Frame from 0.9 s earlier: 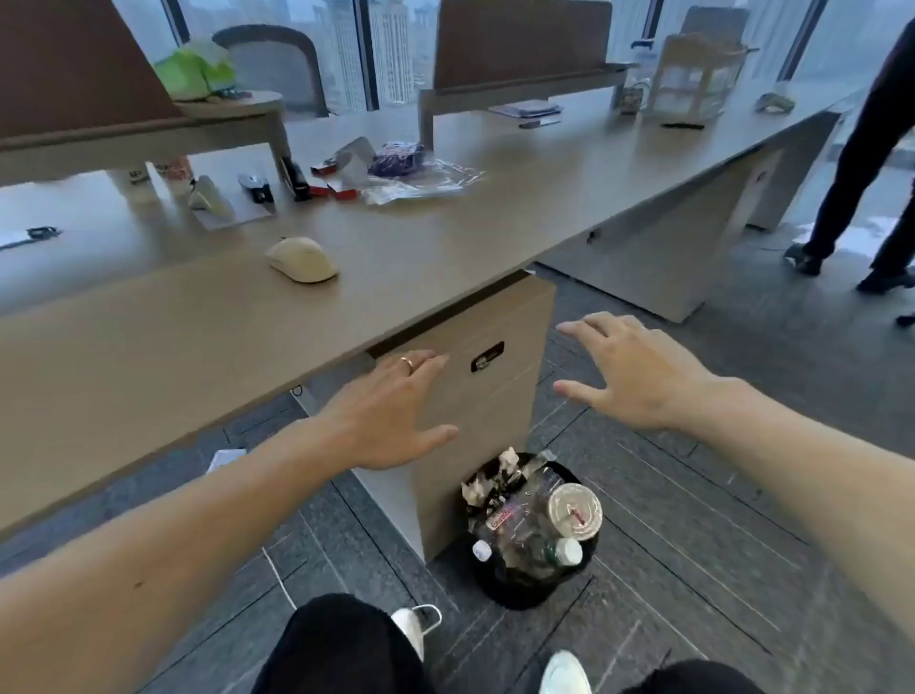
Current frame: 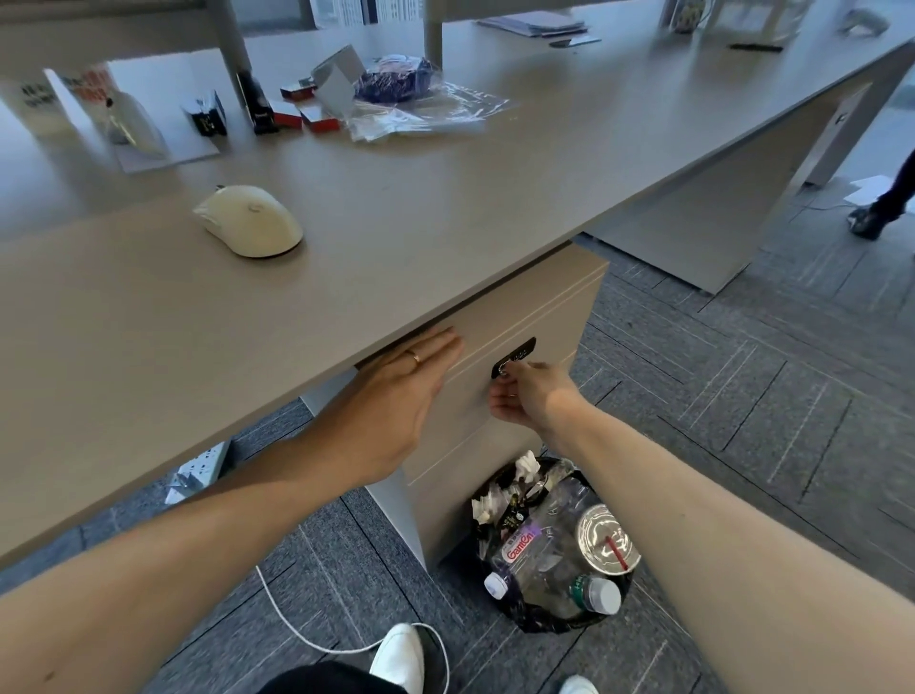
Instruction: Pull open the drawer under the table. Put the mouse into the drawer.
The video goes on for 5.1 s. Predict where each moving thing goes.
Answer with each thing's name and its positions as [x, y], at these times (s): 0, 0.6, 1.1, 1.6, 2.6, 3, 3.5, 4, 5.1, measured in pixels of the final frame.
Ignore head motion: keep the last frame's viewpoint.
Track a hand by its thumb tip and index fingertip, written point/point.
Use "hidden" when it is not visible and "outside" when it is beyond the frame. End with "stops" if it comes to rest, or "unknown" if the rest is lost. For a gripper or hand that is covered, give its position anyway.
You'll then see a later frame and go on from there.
light wooden drawer: [493, 366] [516, 391] [563, 426] [588, 456] [545, 447] stops
white computer mouse: [250, 222] [250, 222] [250, 222] [250, 222] [250, 222] [250, 222] [219, 213] [254, 218] [583, 436]
left hand: [434, 377]/[458, 331] [416, 398]/[459, 329] [406, 416]/[464, 329] [411, 416]/[462, 327] [370, 322]/[386, 266] [78, 296]/[74, 254] [112, 287]/[95, 247] [110, 281]/[101, 249] [408, 422]/[464, 338]
right hand: [508, 369]/[505, 378] [536, 387]/[527, 403] [646, 482]/[628, 496] [724, 544]/[704, 556] [715, 409]/[735, 404] [249, 257]/[284, 227] [188, 240]/[186, 190] [254, 240]/[235, 203] [593, 461]/[566, 428]

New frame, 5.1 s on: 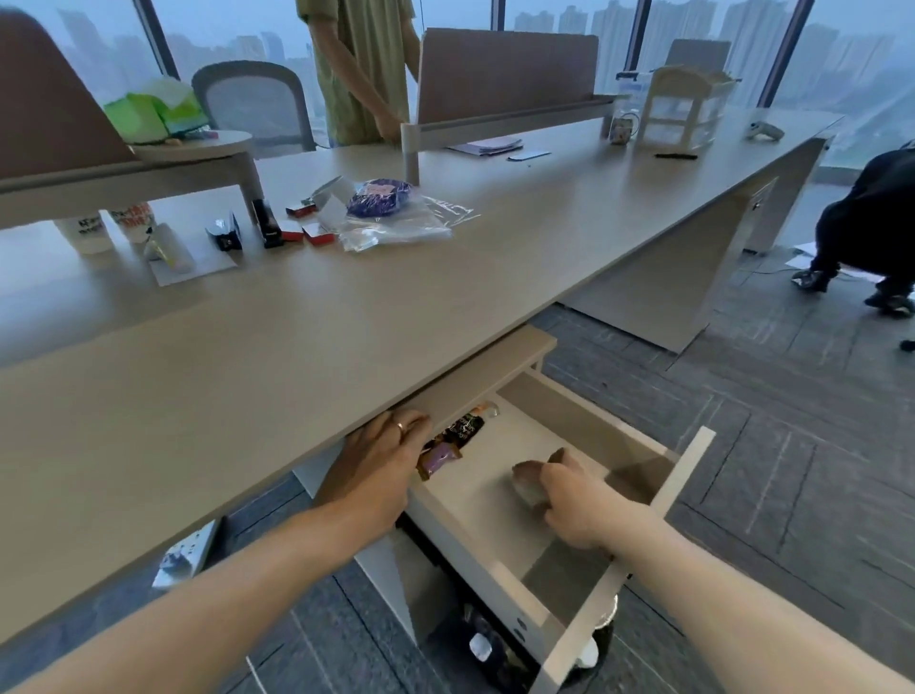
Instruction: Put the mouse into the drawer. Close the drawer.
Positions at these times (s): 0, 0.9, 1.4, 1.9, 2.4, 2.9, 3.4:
light wooden drawer: [536, 529] [536, 529] [547, 512] [520, 481] [498, 465] [481, 446] [474, 436]
white computer mouse: [535, 486] [539, 514] [539, 514] [539, 514] [539, 514] hidden hidden
left hand: [388, 481]/[433, 409] [390, 483]/[430, 416] [387, 481]/[426, 413] [386, 475]/[426, 418] [403, 444]/[426, 415] stops
right hand: [548, 509]/[527, 482] [580, 436]/[615, 372] [648, 469]/[672, 464] [577, 425]/[608, 425] [532, 402]/[565, 403] [514, 383]/[540, 383] [504, 390]/[527, 379]

